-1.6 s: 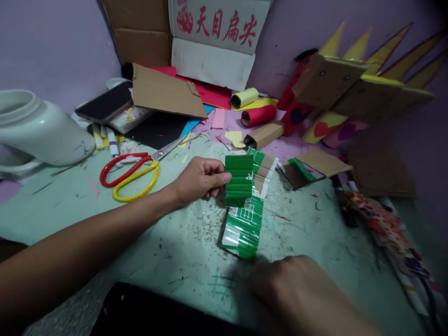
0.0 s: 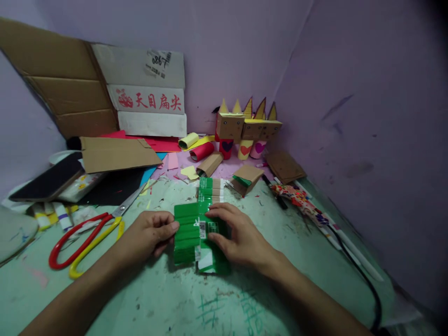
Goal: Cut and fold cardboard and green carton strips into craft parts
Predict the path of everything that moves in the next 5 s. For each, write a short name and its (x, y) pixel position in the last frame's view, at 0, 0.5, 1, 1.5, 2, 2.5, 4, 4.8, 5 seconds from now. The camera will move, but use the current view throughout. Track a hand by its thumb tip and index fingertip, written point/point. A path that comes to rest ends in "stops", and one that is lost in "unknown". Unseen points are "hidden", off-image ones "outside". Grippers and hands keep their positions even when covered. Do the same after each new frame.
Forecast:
small green carton piece: (187, 233) (191, 241) (193, 237) (195, 233) (201, 244) (195, 243) (188, 250) (188, 246) (188, 245)
left hand: (188, 223)/(171, 239) (182, 235)/(178, 244) unknown
right hand: (212, 237)/(205, 218) (208, 254)/(203, 216) (207, 247)/(201, 217) (207, 252)/(201, 218) (201, 259)/(201, 218) (203, 257)/(201, 219) stops

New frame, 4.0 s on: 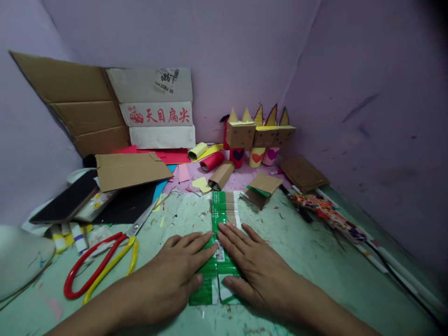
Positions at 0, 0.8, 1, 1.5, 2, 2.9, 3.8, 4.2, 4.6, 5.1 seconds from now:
small green carton piece: (206, 274) (205, 269) (206, 268) (208, 267) (210, 267) (209, 266) (205, 265) (208, 266) stops
left hand: (199, 273)/(223, 249) (199, 278)/(218, 247) (201, 278)/(216, 246) (207, 277)/(217, 248) (207, 277)/(218, 244) (210, 265)/(217, 247) (203, 284)/(219, 255) (206, 282)/(212, 242) (208, 280)/(215, 244) (207, 280)/(215, 246)
right hand: (223, 282)/(214, 236) (222, 281)/(215, 237) (223, 280)/(215, 237) (222, 279)/(216, 236) (223, 282)/(217, 241) (223, 282)/(215, 240) (221, 279)/(216, 240) (220, 278)/(216, 238) (219, 274)/(215, 237) (219, 273)/(216, 235)

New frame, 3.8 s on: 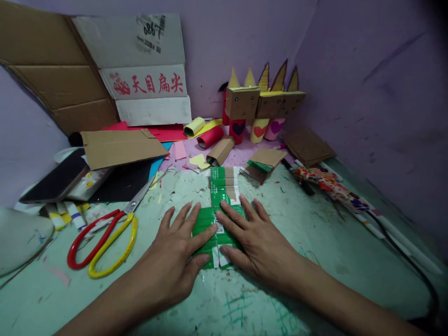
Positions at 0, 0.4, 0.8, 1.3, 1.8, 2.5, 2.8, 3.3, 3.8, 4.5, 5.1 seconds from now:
left hand: (202, 254)/(218, 228) (206, 252)/(210, 217) (207, 251)/(214, 219) (206, 250)/(214, 220) (205, 249)/(213, 218) (206, 249)/(212, 219) (206, 249)/(212, 219) (205, 245)/(211, 219) (202, 234)/(206, 226) (209, 255)/(209, 210) (194, 235)/(199, 207)
right hand: (220, 249)/(215, 214) (219, 248)/(215, 213) (217, 245)/(213, 212) (218, 244)/(215, 210) (219, 243)/(215, 211) (220, 243)/(215, 211) (220, 243)/(216, 211) (223, 242)/(220, 214) (252, 217)/(242, 214) (250, 217)/(244, 217) unknown

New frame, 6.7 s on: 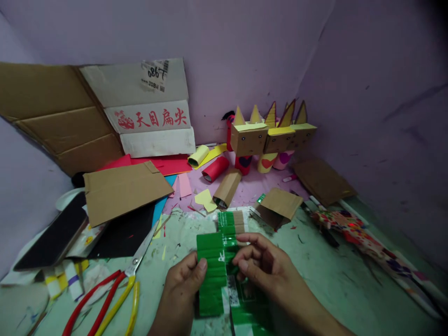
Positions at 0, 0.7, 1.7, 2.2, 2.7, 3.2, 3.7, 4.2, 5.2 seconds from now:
small green carton piece: (213, 274) (213, 257) (217, 257) (214, 302) (216, 308) (222, 313) (225, 314) (227, 319) (223, 314)
left hand: (213, 258)/(219, 254) (213, 262)/(209, 275) (218, 268)/(215, 287) (212, 300)/(204, 333) (207, 311)/(206, 297) outside/(229, 277) outside/(230, 282) outside/(232, 285) (226, 333)/(227, 284)
right hand: (234, 260)/(236, 243) (232, 264)/(234, 244) (231, 271)/(236, 246) (259, 280)/(249, 258) (244, 324)/(227, 281) (245, 318)/(228, 280) (246, 320)/(234, 274) (248, 321)/(237, 273) (244, 323)/(234, 279)

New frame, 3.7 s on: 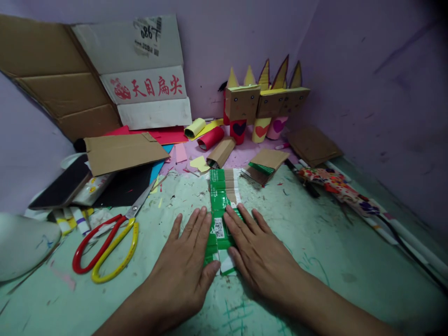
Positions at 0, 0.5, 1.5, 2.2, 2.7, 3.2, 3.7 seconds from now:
left hand: (216, 261)/(216, 219) (215, 261)/(217, 217) (211, 258)/(214, 221) (212, 255)/(220, 231) (203, 255)/(221, 222) (203, 255)/(219, 220) (208, 256)/(210, 210)
right hand: (229, 248)/(221, 217) (230, 247)/(224, 216) (226, 248)/(221, 221) (227, 248)/(222, 221) (227, 249)/(221, 221) (228, 249)/(221, 220) (230, 260)/(211, 238)

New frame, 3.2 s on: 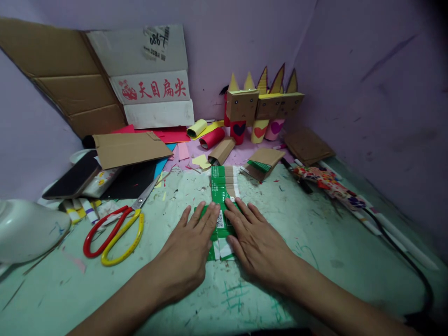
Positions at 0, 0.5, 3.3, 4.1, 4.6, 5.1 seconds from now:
small green carton piece: (212, 238) (209, 234) hidden hidden hidden (192, 222)
floral hot glue gun: (324, 180) (324, 180) (321, 177) (341, 162) (303, 173) (294, 173)
left hand: (205, 242)/(219, 212) (208, 243)/(212, 202) unknown
right hand: (227, 237)/(221, 212) (228, 249)/(211, 228) (335, 196)/(341, 195) (350, 194)/(356, 168) (305, 201)/(309, 191) (313, 220)/(292, 207)

